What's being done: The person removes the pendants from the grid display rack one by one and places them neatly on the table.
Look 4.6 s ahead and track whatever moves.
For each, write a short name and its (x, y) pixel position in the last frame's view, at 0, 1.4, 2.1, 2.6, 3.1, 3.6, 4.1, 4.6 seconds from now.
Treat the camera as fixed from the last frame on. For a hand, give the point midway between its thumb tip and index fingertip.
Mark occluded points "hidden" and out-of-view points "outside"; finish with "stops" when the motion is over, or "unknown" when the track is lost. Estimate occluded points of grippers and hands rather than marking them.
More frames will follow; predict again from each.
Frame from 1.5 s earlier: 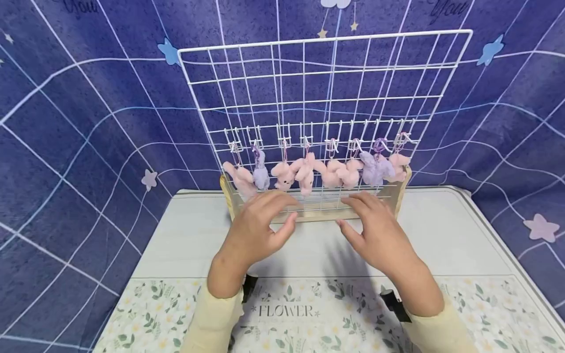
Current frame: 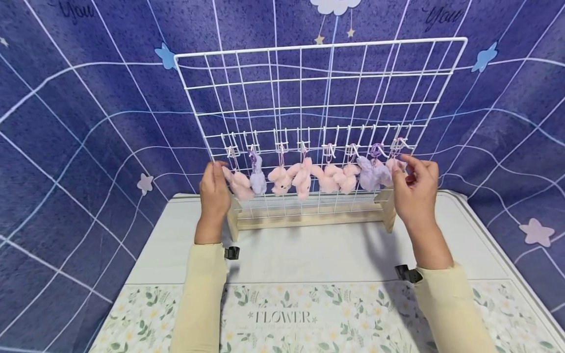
pink plush bunny pendant: (396, 171) (397, 180) (391, 189) (385, 215) (381, 247) (381, 262) (381, 267) (371, 260)
left hand: (216, 163) (216, 176) stops
right hand: (394, 161) (402, 163) (393, 182) (382, 202) (370, 228) (367, 242) (365, 249) (357, 252)

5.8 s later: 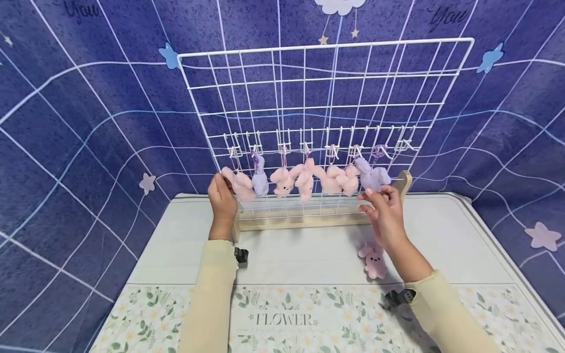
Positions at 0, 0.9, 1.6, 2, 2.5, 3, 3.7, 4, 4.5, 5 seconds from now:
purple plush bunny pendant: (373, 176) (388, 171) (395, 167) (394, 170) (369, 198) (357, 219) (354, 240) (352, 246) (348, 250) (347, 256)
right hand: (368, 189) (375, 171) (384, 164) (378, 170) (362, 198) (347, 217) (346, 239) (345, 244) (346, 249) (344, 257)

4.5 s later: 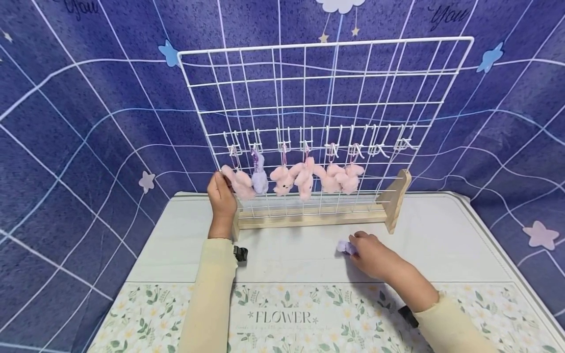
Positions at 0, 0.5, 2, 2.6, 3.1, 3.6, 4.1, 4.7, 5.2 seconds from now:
purple plush bunny pendant: (347, 248) (347, 255) (357, 258) stops
pink plush bunny pendant: (350, 179) (350, 179) (353, 182) (359, 183) (365, 182) (358, 193) (340, 212) (330, 240) (332, 253)
right hand: (345, 247) (343, 255) (338, 183) (344, 175) (349, 172) (342, 181) (322, 209) (314, 234) (316, 247)

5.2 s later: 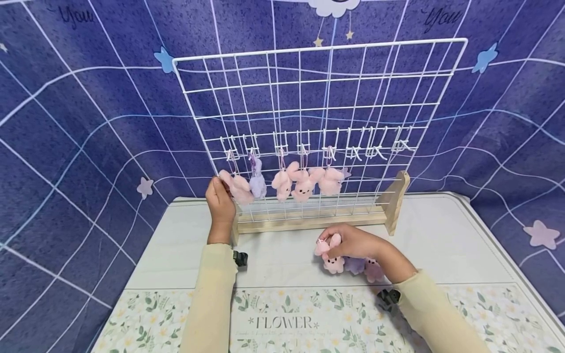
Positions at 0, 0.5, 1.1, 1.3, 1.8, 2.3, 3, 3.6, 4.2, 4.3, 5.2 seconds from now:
pink plush bunny pendant: (329, 181) (329, 181) (329, 181) (329, 181) (329, 181) (329, 181) (331, 188) (338, 192) (344, 193) (346, 193) (348, 202)
right hand: (315, 251) (317, 254) (319, 252) (319, 249) (320, 231) (330, 200) (336, 189) (330, 186) (339, 187) (341, 185) (335, 185)

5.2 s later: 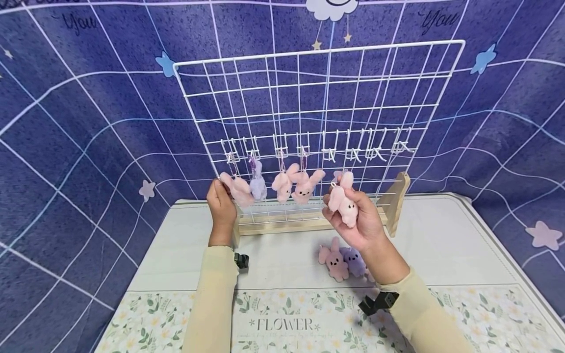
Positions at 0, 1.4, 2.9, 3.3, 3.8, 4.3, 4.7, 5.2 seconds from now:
pink plush bunny pendant: (344, 203) (330, 214) (312, 237) (313, 249) (315, 260) (315, 270) (313, 268) (312, 266)
right hand: (334, 186) (325, 199) (310, 231) (312, 242) (312, 255) (314, 265) (311, 262) (306, 255)

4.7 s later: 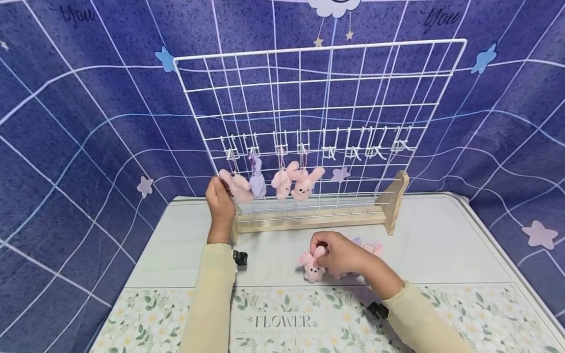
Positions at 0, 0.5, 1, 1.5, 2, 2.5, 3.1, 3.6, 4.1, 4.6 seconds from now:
pink plush bunny pendant: (304, 185) (304, 185) (304, 185) (304, 185) (304, 185) (305, 199) (308, 202) (310, 204) (309, 209) (302, 218)
right hand: (310, 259) (305, 253) (302, 241) (305, 206) (305, 198) (305, 201) (307, 204) (309, 204) (308, 203) (302, 208)

